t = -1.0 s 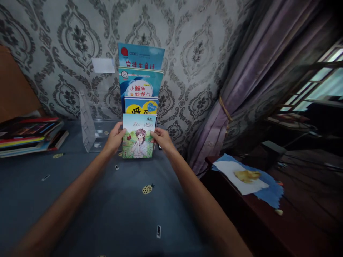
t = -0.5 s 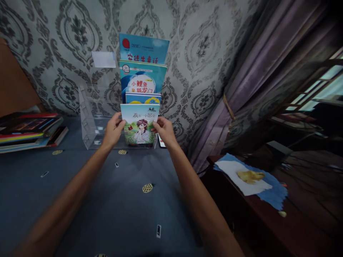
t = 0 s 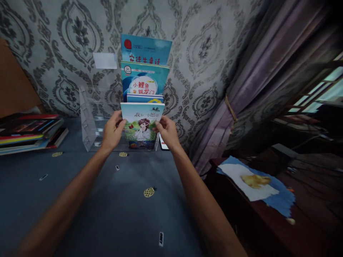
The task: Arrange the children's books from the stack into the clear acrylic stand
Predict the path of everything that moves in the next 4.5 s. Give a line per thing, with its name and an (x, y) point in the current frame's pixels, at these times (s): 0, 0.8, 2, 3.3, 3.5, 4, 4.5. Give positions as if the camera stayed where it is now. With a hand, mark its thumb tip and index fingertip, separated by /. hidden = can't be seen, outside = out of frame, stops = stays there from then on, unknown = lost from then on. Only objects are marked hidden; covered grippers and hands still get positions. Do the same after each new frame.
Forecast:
pale green book with girl on cover: (142, 126) (142, 130) (144, 133) stops
left hand: (126, 121)/(127, 112) (126, 124)/(128, 119) (129, 131)/(130, 131) (128, 135)/(127, 127) stops
right hand: (153, 121)/(154, 120) (155, 127)/(154, 128) (156, 133)/(155, 132) (157, 132)/(156, 130) (158, 133)/(155, 130) (157, 133)/(159, 123) (157, 133)/(158, 123)

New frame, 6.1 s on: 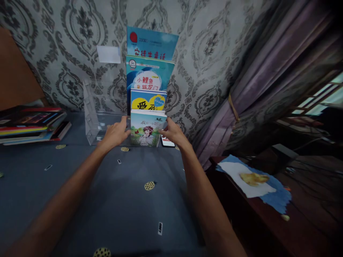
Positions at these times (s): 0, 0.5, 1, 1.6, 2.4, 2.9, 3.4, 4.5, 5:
blue book with Earth on cover: (33, 119) (33, 119) (23, 119) (24, 125) (37, 165) (52, 168) hidden (127, 179) (127, 178)
right hand: (160, 131)/(161, 121) (161, 137)/(166, 126) (154, 164)/(151, 158) (153, 165)/(148, 164) (152, 166)/(148, 166) (152, 166)/(147, 167) (151, 167)/(146, 166) (129, 181)/(127, 168) (139, 171)/(138, 163)

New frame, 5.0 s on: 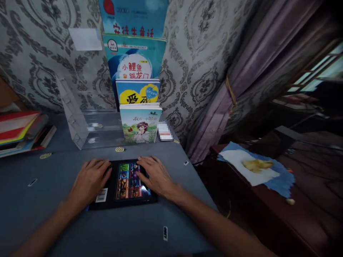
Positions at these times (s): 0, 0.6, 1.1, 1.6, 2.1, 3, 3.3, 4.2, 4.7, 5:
blue book with Earth on cover: (124, 183) (127, 183) (127, 183) (125, 177) (113, 161) (128, 182) stops
left hand: (110, 168)/(112, 165) (123, 192)/(126, 172) (128, 210)/(132, 183) (121, 196)/(126, 192) (89, 160)/(88, 173) (106, 168)/(102, 176) (107, 168)/(109, 168) (108, 169)/(107, 170) (109, 168)/(109, 168) (131, 168)/(138, 167)
right hand: (137, 173)/(135, 165) (139, 169)/(136, 164) (137, 170)/(136, 166) (138, 161)/(139, 168) (145, 162)/(140, 158) (139, 176)/(149, 180) (131, 167)/(135, 174) (117, 169)/(116, 164) (140, 155)/(140, 158) (143, 152)/(139, 152)

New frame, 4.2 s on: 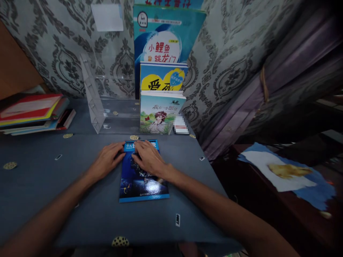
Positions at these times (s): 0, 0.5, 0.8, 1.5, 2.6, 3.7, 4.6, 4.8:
left hand: (125, 154)/(123, 155) (126, 153)/(125, 153) (147, 156)/(154, 156) unknown
right hand: (133, 155)/(132, 150) (156, 144)/(156, 148) (159, 141)/(155, 141) (159, 145)/(154, 142) (154, 150)/(150, 146) (143, 160)/(145, 147) (144, 161)/(148, 146) (147, 156)/(153, 140)

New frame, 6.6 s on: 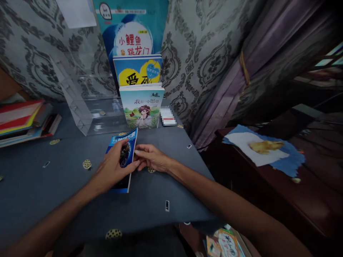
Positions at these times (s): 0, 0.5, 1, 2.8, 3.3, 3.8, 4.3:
blue book with Earth on cover: (121, 160) (117, 161) (115, 160) (120, 157) (120, 159) (119, 151) (126, 138)
left hand: (138, 159)/(130, 141) (133, 195)/(147, 179) (92, 215)/(107, 209) unknown
right hand: (132, 152)/(132, 153) (133, 146)/(133, 153) (131, 155)/(129, 154) (139, 167)/(139, 158) (140, 168)/(139, 159) (141, 161)/(140, 153) (147, 149)/(143, 139)

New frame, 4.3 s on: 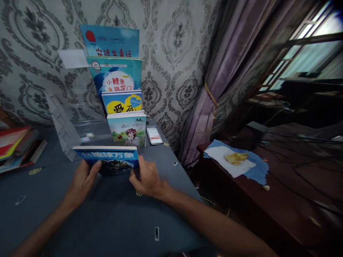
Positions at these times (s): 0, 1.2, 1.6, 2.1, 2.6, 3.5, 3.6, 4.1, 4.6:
blue book with Earth on cover: (110, 161) (123, 157) (123, 157) (122, 157) (123, 148) (125, 131) (127, 129) (127, 125) (127, 128)
left hand: (102, 159)/(97, 164) (113, 159)/(113, 153) (114, 160)/(112, 151) (114, 160)/(111, 150) unknown
right hand: (132, 170)/(129, 161) (141, 159)/(139, 148) (141, 160)/(139, 149) (141, 161)/(138, 149) (139, 152)/(138, 141) (139, 134)/(139, 126) (139, 133)/(139, 125) (139, 130)/(138, 125) (138, 129)/(139, 126)

